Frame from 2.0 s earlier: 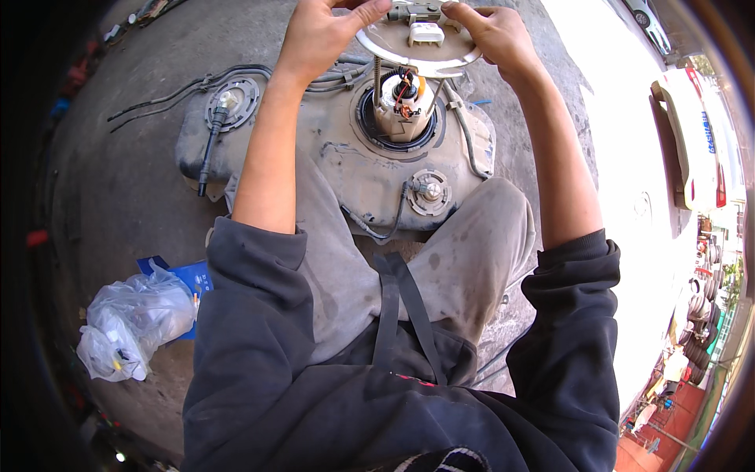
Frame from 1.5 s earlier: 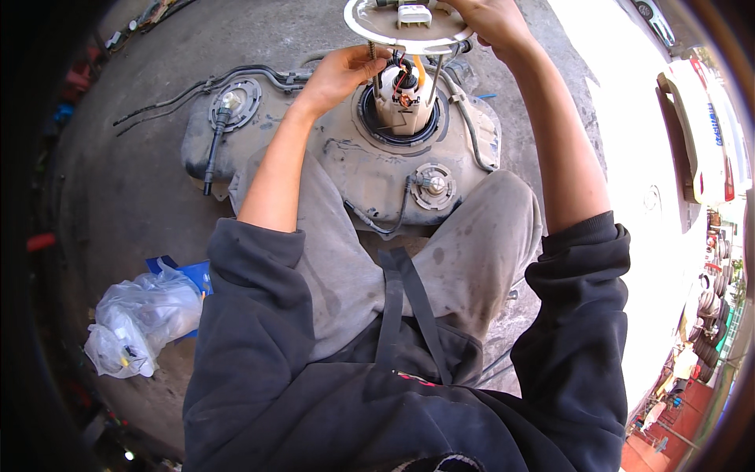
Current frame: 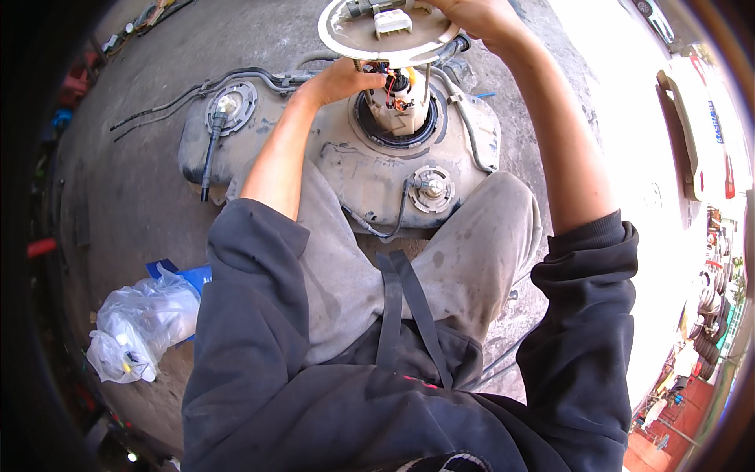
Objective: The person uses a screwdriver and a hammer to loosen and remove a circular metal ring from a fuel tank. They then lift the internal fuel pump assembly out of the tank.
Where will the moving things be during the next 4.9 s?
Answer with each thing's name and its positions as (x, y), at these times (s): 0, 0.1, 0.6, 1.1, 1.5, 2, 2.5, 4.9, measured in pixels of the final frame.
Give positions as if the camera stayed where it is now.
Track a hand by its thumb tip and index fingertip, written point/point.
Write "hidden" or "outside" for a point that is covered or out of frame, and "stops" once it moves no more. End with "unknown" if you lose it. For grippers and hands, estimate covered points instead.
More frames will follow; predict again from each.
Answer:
white fuel pump assembly with round flange: (394, 68) (396, 68) (393, 69) (375, 70) (372, 72) (366, 71) stops
left hand: (388, 84)/(392, 65) (391, 84)/(395, 64) (379, 85)/(386, 76) (363, 82)/(374, 73) (361, 85)/(368, 70) (358, 85)/(370, 70) (358, 85)/(370, 67) (371, 84)/(379, 67)
right hand: outside/(427, 9) outside/(428, 9) outside/(422, 8) outside/(409, 6) outside/(399, 5) outside/(382, 1) (318, 2)/outside (302, 24)/(348, 14)

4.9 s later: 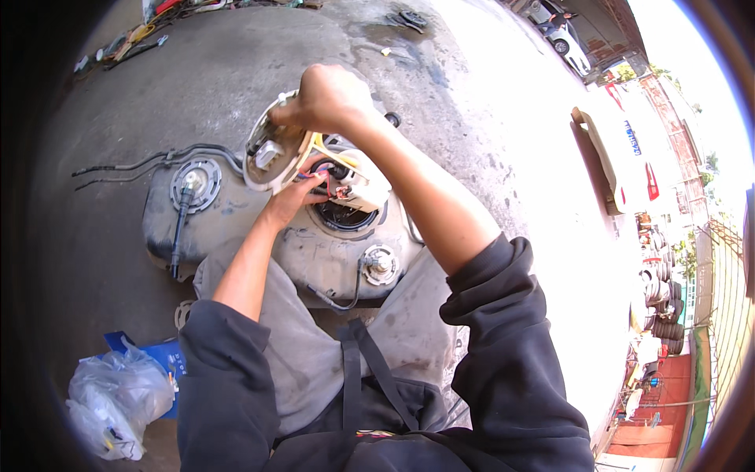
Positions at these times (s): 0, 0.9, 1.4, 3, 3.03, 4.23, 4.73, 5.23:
white fuel pump assembly with round flange: (321, 168) (319, 163) (318, 163) (319, 163) (319, 163) (331, 172) (340, 175) (356, 164)
left hand: (324, 173)/(329, 156) (324, 173)/(328, 154) (323, 171)/(328, 154) (311, 176)/(320, 155) (312, 177)/(320, 156) (316, 190)/(323, 173) (327, 188)/(329, 165) (334, 179)/(336, 170)
right hand: (277, 117)/(314, 110) (277, 122)/(309, 107) (275, 119)/(307, 105) (291, 113)/(327, 106) (292, 114)/(328, 107) (332, 126)/(361, 133) (353, 129)/(370, 136) (434, 142)/(434, 146)

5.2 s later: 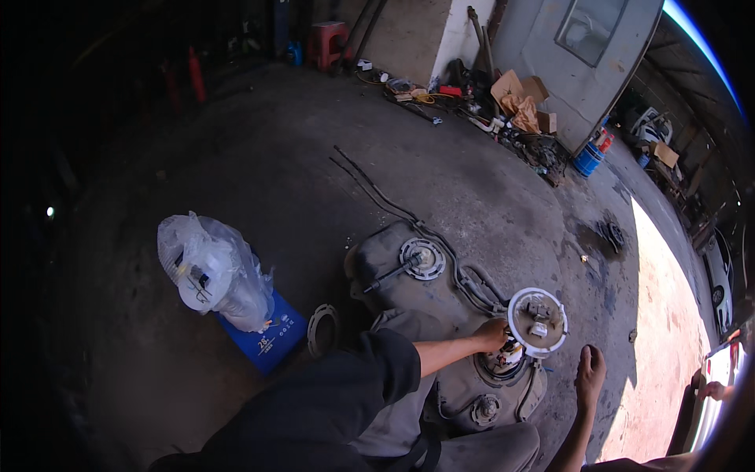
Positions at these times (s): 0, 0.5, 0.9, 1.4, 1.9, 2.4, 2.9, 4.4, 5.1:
white fuel pump assembly with round flange: (523, 336) (532, 336) (519, 330) (503, 322) (490, 315) (494, 335) (501, 343) (491, 320) (490, 314)
left hand: (503, 336)/(508, 331) (513, 334)/(523, 334) (519, 334)/(524, 331) (464, 311)/(459, 299) (485, 321)/(485, 316) (510, 341)/(515, 337) (522, 362)/(526, 358) (494, 331)/(495, 321) (483, 317)/(483, 303)
right hand: (582, 350)/(580, 354) (583, 372)/(586, 368) (485, 296)/(485, 273) (412, 322)/(406, 299) (530, 457)/(545, 453) outside outside outside (493, 471)/outside

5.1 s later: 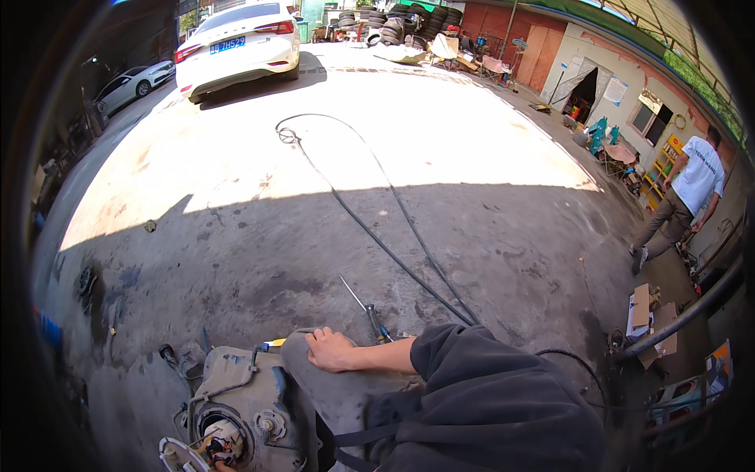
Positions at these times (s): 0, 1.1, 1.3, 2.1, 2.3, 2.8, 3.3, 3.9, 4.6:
white fuel pump assembly with round flange: (208, 450) hidden hidden (197, 450) (212, 451) (210, 441) (212, 434) (210, 450) (210, 449)
left hand: (216, 458)/(207, 459) (233, 362)/(226, 357) (235, 357)/(229, 352) (217, 451)/(214, 448) (224, 458)/(222, 457) (225, 449)/(222, 448) (227, 451)/(222, 450) (224, 456)/(219, 455) (221, 455)/(215, 454)
right hand: (310, 352)/(313, 340) (300, 380)/(300, 368) (298, 382)/(299, 371) (227, 291)/(209, 270) (99, 286)/(67, 265) unknown

